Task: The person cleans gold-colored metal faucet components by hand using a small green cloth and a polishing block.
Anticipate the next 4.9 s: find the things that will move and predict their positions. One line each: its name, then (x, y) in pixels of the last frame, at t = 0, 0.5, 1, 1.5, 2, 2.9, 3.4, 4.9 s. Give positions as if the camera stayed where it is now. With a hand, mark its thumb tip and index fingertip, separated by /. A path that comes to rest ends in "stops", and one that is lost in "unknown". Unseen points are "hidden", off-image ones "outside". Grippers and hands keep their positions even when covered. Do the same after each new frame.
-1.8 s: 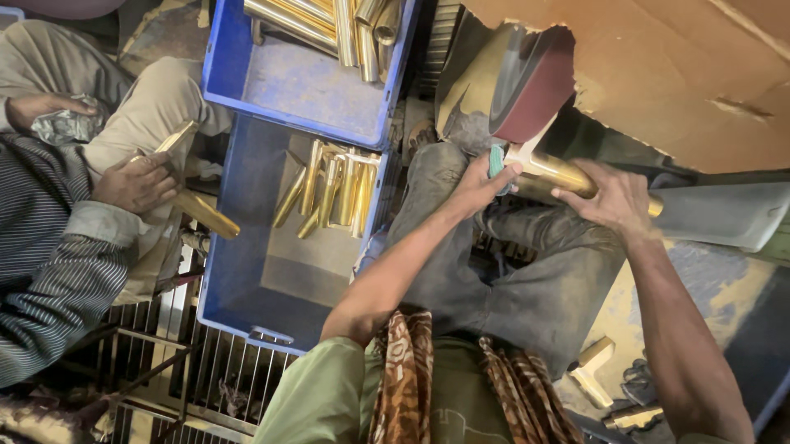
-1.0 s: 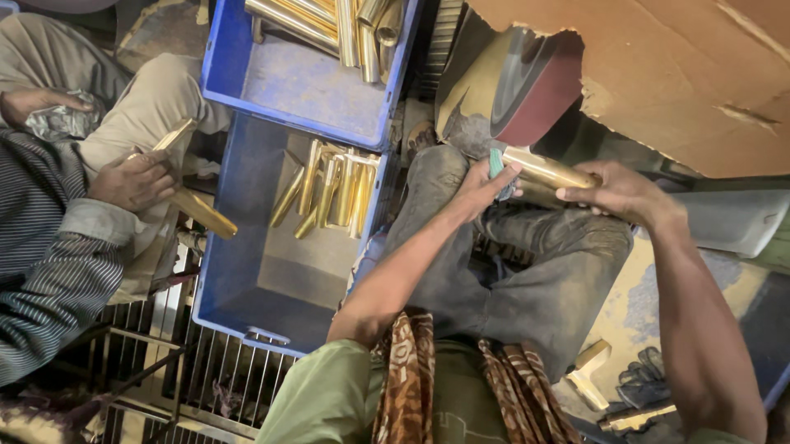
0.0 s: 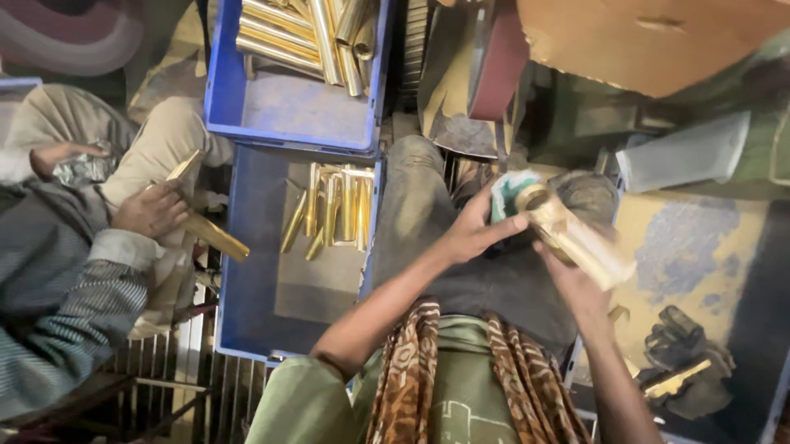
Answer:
gold faucet body: (562, 232) (574, 263) (576, 248) (552, 235) (546, 242) (509, 265) (522, 256) (532, 146)
small green cloth pad: (509, 197) (547, 214) (506, 234) (504, 255) (511, 237) (449, 254) (422, 200) (466, 151)
left hand: (519, 218)/(521, 176) (558, 247)/(560, 192) (511, 246)/(514, 223) (533, 266)/(526, 256) (531, 245)/(529, 242) (456, 280)/(477, 261) (422, 175)/(436, 188) (460, 133)/(480, 137)
right hand: (544, 243)/(582, 222) (554, 242)/(574, 225) (540, 204)/(570, 195) (525, 198)/(551, 195) (510, 213)/(533, 203) (518, 262)/(527, 223) (528, 299)/(539, 257) (519, 156)/(525, 126)

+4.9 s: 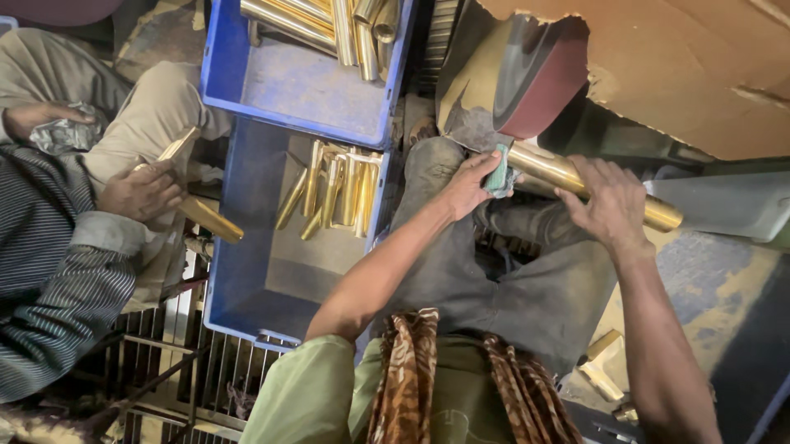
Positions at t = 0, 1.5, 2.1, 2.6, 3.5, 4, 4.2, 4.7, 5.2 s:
gold faucet body: (574, 180) (564, 222) (553, 250) (560, 254) (491, 169) (423, 194) (396, 201) (359, 216) (373, 191)
small green cloth pad: (499, 171) (490, 268) (513, 349) (501, 334) (326, 270) (333, 267) (312, 266) hidden hidden
left hand: (496, 151)/(515, 157) (489, 246)/(515, 242) (520, 343)/(524, 327) (512, 321)/(517, 313) (313, 243)/(340, 251) (332, 246)/(347, 237) (325, 251)/(330, 237) (326, 221)/(311, 212) (338, 208)/(325, 199)
right hand: (559, 190)/(572, 160) (561, 279)/(583, 253) (563, 289)/(584, 262) (549, 280)/(567, 255) (441, 280)/(451, 250) (356, 299)/(352, 253) (350, 310)/(342, 257) (357, 304)/(350, 274) (356, 314)/(346, 283)

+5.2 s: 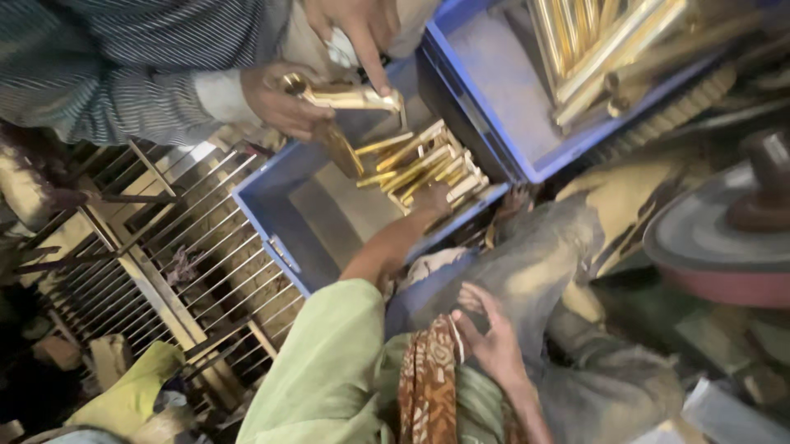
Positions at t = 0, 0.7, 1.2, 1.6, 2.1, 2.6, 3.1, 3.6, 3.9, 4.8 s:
gold faucet body: (447, 203) (434, 225) stops
gold faucet body: (321, 117) (321, 117) (393, 140) (495, 242) (567, 401) outside outside (576, 419) (595, 392) outside
small green cloth pad: hidden hidden hidden hidden hidden (558, 387) (575, 385) (631, 429) (630, 400) (656, 362)
left hand: (451, 205)/(445, 188) (384, 217)/(355, 210) (404, 187)/(391, 167) (514, 274)/(511, 241) (602, 416)/(612, 395) (552, 395)/(583, 370) (582, 404)/(591, 369) outside (666, 435)/(658, 411) (658, 361)/(670, 344)
right hand: (456, 315)/(466, 284) (451, 316)/(462, 286) (468, 330)/(479, 302) (478, 321)/(546, 296) (573, 427)/(623, 436) outside outside outside (591, 409)/(630, 411) outside

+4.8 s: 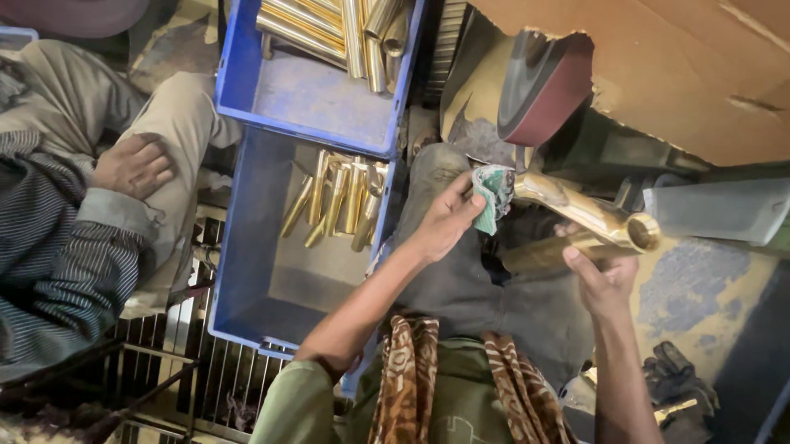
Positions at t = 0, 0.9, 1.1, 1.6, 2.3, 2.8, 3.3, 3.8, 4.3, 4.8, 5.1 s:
gold faucet body: (599, 234) (580, 204) (578, 199) (580, 192) (569, 190) (572, 193) (578, 194) (569, 194) (576, 307) (518, 364) (446, 392)
small green cloth pad: (490, 197) (506, 180) (506, 178) (507, 175) (505, 169) (502, 169) (502, 170) (499, 167) (505, 235) (484, 252) (455, 253)
left hand: (482, 198)/(495, 173) (507, 174)/(516, 160) (508, 170)/(517, 161) (509, 166)/(518, 159) (504, 157)/(513, 154) (502, 154)/(511, 155) (503, 160)/(512, 158) (501, 154)/(508, 155) (502, 227)/(522, 201) (485, 244)/(509, 226) (464, 246)/(482, 235)
right hand: (567, 251)/(578, 225) (554, 212)/(559, 201) (555, 206)/(560, 195) (557, 202)/(564, 193) (551, 196)/(552, 192) (549, 197)/(550, 189) (553, 196)/(558, 185) (549, 193)/(550, 187) (531, 270)/(556, 249) (502, 291)/(532, 272) (478, 296)/(504, 281)

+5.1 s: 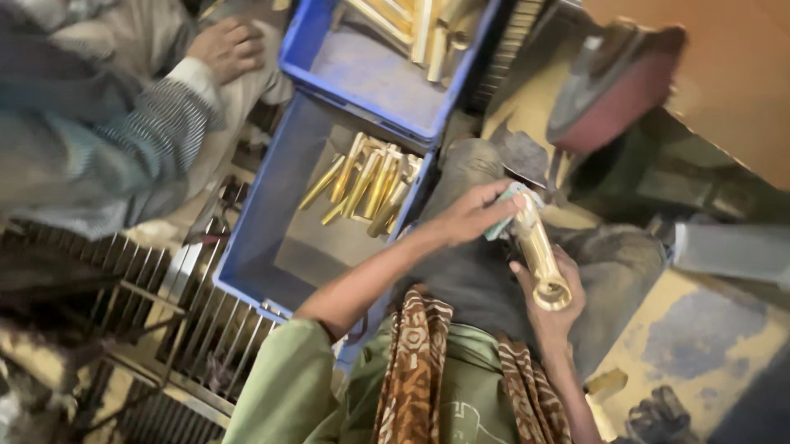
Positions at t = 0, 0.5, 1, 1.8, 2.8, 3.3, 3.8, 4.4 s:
gold faucet body: (541, 257) (364, 103) (334, 72) (241, 173) stops
small green cloth pad: (507, 211) (363, 38) (361, 31) (430, 203) (416, 178) (437, 183) stops
left hand: (520, 202)/(536, 199) (377, 38)/(373, 31) (372, 24)/(357, 25) (443, 202)/(432, 194) (428, 177)/(423, 171) (447, 181)/(435, 174) stops
right hand: (516, 264)/(546, 253) (488, 257)/(508, 230) (501, 274)/(510, 258) (498, 283)/(503, 270) (511, 283)/(515, 271) (513, 262)/(522, 250) stops

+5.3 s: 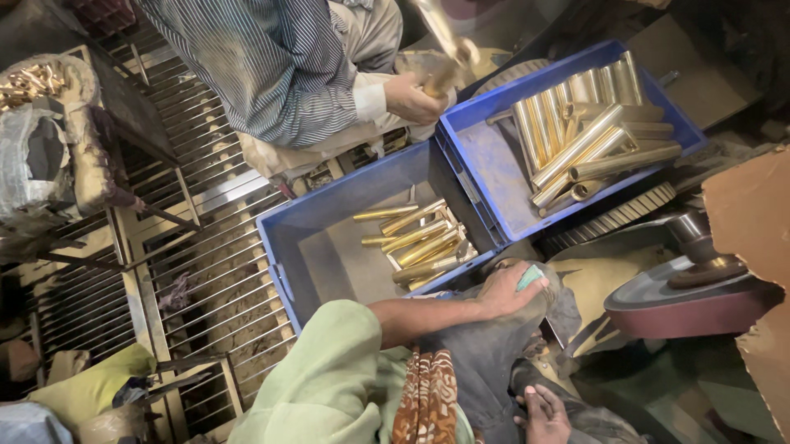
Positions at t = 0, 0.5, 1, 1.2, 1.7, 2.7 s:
small green cloth pad: (531, 277) (529, 273) (528, 271) (529, 271) (528, 270) (529, 301)
left hand: (544, 283)/(533, 272) (543, 279)/(529, 269) (542, 275)/(525, 269) (543, 276)/(526, 269) (544, 275)/(527, 269) (538, 305)/(537, 299)

